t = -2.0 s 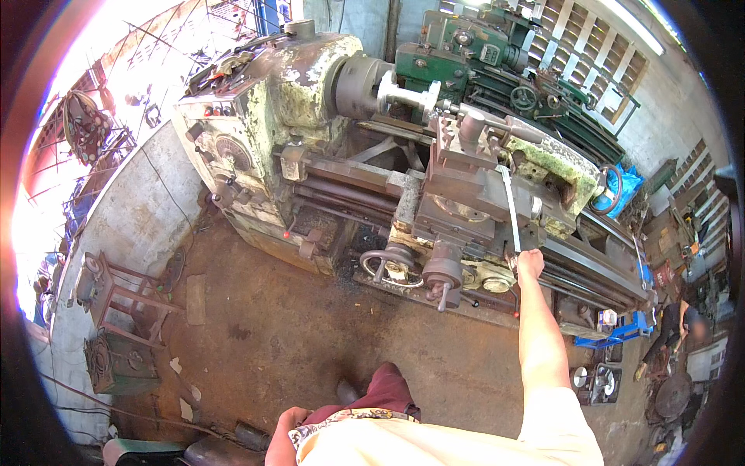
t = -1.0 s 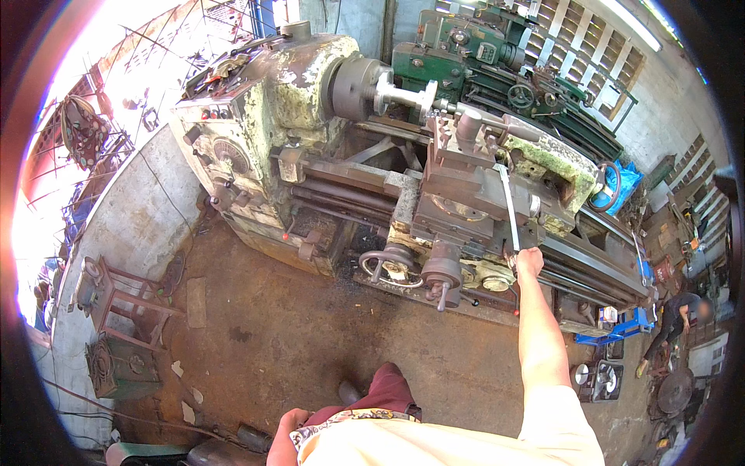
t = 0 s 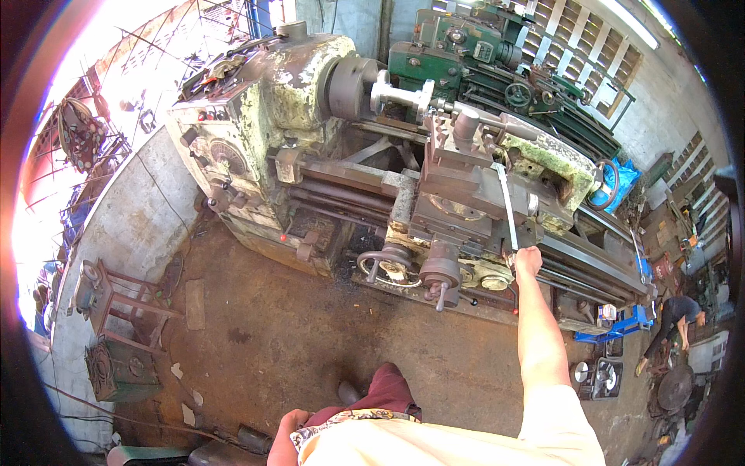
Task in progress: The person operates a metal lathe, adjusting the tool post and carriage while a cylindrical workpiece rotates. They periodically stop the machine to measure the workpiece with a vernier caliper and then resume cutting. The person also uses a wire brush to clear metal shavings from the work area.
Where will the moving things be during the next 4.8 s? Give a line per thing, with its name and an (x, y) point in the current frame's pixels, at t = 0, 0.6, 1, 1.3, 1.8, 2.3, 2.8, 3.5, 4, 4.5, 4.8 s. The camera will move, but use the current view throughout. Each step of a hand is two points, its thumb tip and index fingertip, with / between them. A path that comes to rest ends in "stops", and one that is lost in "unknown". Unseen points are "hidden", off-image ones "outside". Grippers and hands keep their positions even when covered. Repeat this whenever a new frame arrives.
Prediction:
left hand: (318, 421)/(316, 424) (318, 419)/(317, 425) (317, 418)/(317, 424) (318, 419)/(316, 425) (319, 420)/(317, 424) (318, 421)/(317, 425) (319, 417)/(318, 422) (327, 418)/(324, 422) (338, 386)/(331, 393) (338, 341)/(332, 349) (353, 324)/(347, 327)

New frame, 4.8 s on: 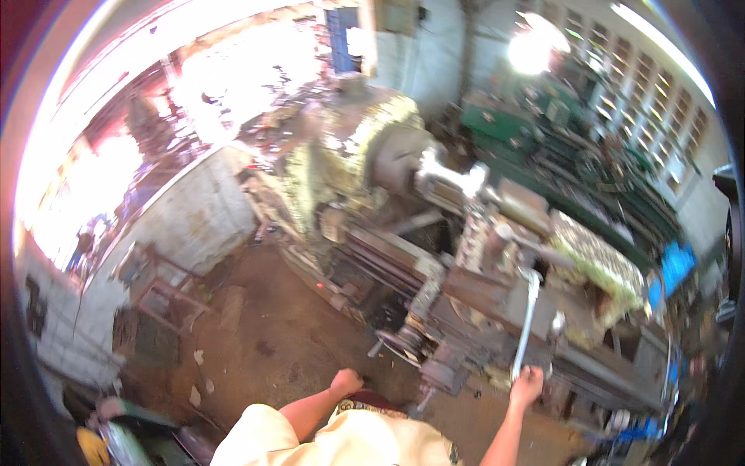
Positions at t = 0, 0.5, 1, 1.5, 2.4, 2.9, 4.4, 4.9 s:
left hand: (360, 381)/(354, 381) (400, 361)/(384, 338) (410, 356)/(382, 332) (408, 354)/(379, 330) (406, 350)/(376, 330) unknown
right hand: (527, 369)/(531, 370) (529, 370)/(530, 374) (533, 373)/(534, 376) (534, 376)/(534, 381) (532, 377)/(531, 382) (535, 380)/(533, 386) (483, 399)/(476, 398) (487, 401)/(478, 400)

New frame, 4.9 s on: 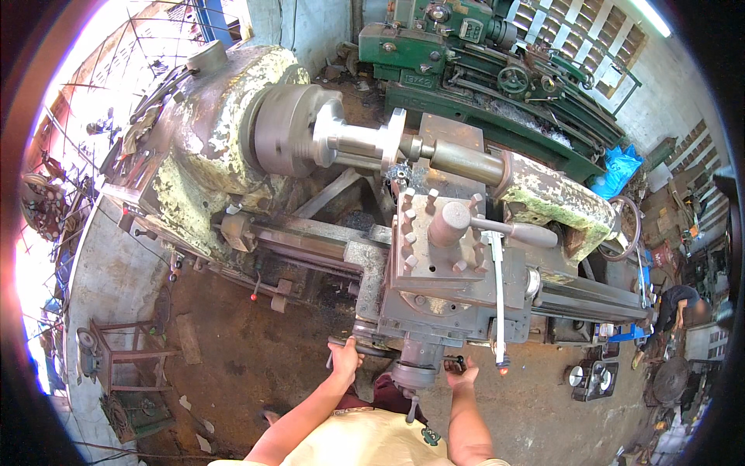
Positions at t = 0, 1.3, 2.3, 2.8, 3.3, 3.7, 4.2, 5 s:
right hand: (470, 358)/(461, 360) (482, 352)/(469, 354) (511, 338)/(508, 345) stops

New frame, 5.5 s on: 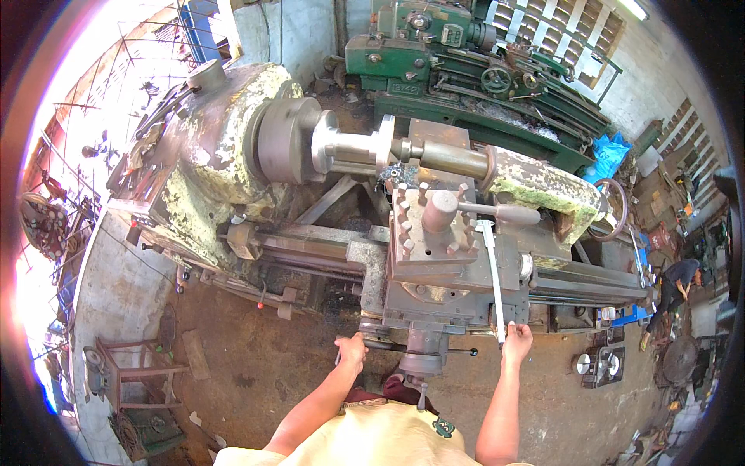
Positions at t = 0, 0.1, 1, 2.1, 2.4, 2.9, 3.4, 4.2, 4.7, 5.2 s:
left hand: (360, 333)/(355, 339) (360, 333)/(350, 339) (359, 332)/(350, 339) (360, 333)/(352, 338) (356, 335)/(353, 338) (352, 337)/(351, 341) (354, 336)/(352, 340) (343, 330)/(346, 340) (400, 360)/(397, 363) (391, 350)/(385, 343)

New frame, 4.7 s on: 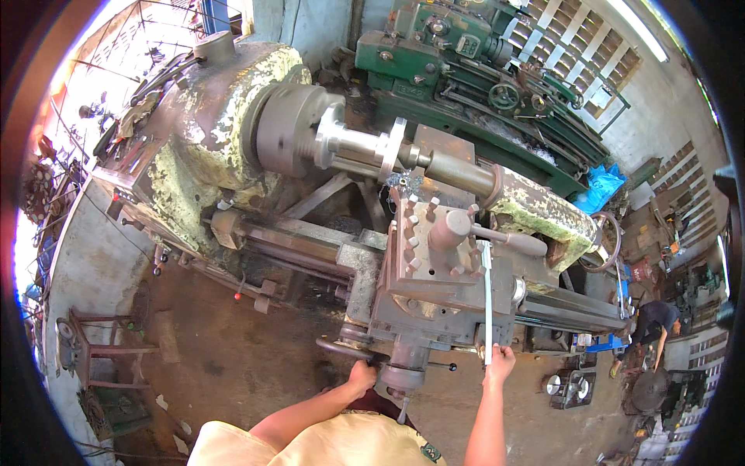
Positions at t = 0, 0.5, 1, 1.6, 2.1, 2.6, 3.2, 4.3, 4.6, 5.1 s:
steel vernier caliper: (488, 299) (488, 299) (488, 299) (488, 299) (492, 299) (532, 196) (449, 181) (446, 191) (446, 194) (450, 186)
left hand: (377, 368)/(373, 371) (367, 355)/(361, 348) (331, 353)/(326, 350) (236, 281)/(234, 278) (270, 364)/(269, 369) (265, 350)/(263, 356) (278, 368)/(277, 372) (286, 362)/(283, 367) (289, 360)/(285, 366) (292, 358)/(287, 365)
right hand: (495, 345)/(493, 350) (499, 350)/(497, 357) (502, 343)/(502, 344) (524, 338)/(521, 342) (490, 324)/(498, 324) (572, 258)/(575, 249) (505, 187)/(501, 184) (498, 189)/(496, 187) stops

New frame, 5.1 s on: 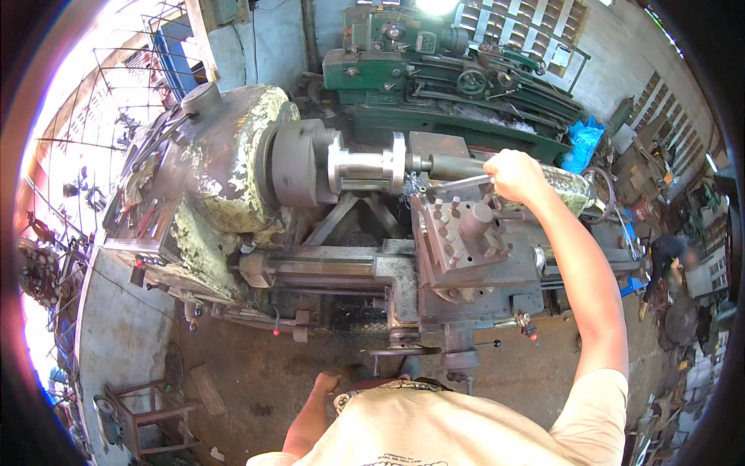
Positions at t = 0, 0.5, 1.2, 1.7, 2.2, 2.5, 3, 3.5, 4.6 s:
steel vernier caliper: (459, 184) (471, 190) (456, 178) (462, 182) (466, 174) (476, 170) (469, 173) (493, 163) (454, 177)
left hand: (341, 377)/(338, 385) (379, 341)/(387, 350) (428, 366)/(424, 369) (424, 371)/(416, 374) (351, 378)/(342, 375) (329, 396)/(323, 396) (346, 379)/(338, 385) (341, 392)/(334, 394) (344, 396)/(337, 399)
right hand: (501, 178)/(495, 177) (517, 184)/(512, 184) (499, 165)/(493, 165) (506, 174)/(502, 174) (515, 166)/(512, 164) (523, 168)/(519, 165) (520, 165)/(519, 161) (539, 157)/(535, 156) (495, 154)/(494, 156)

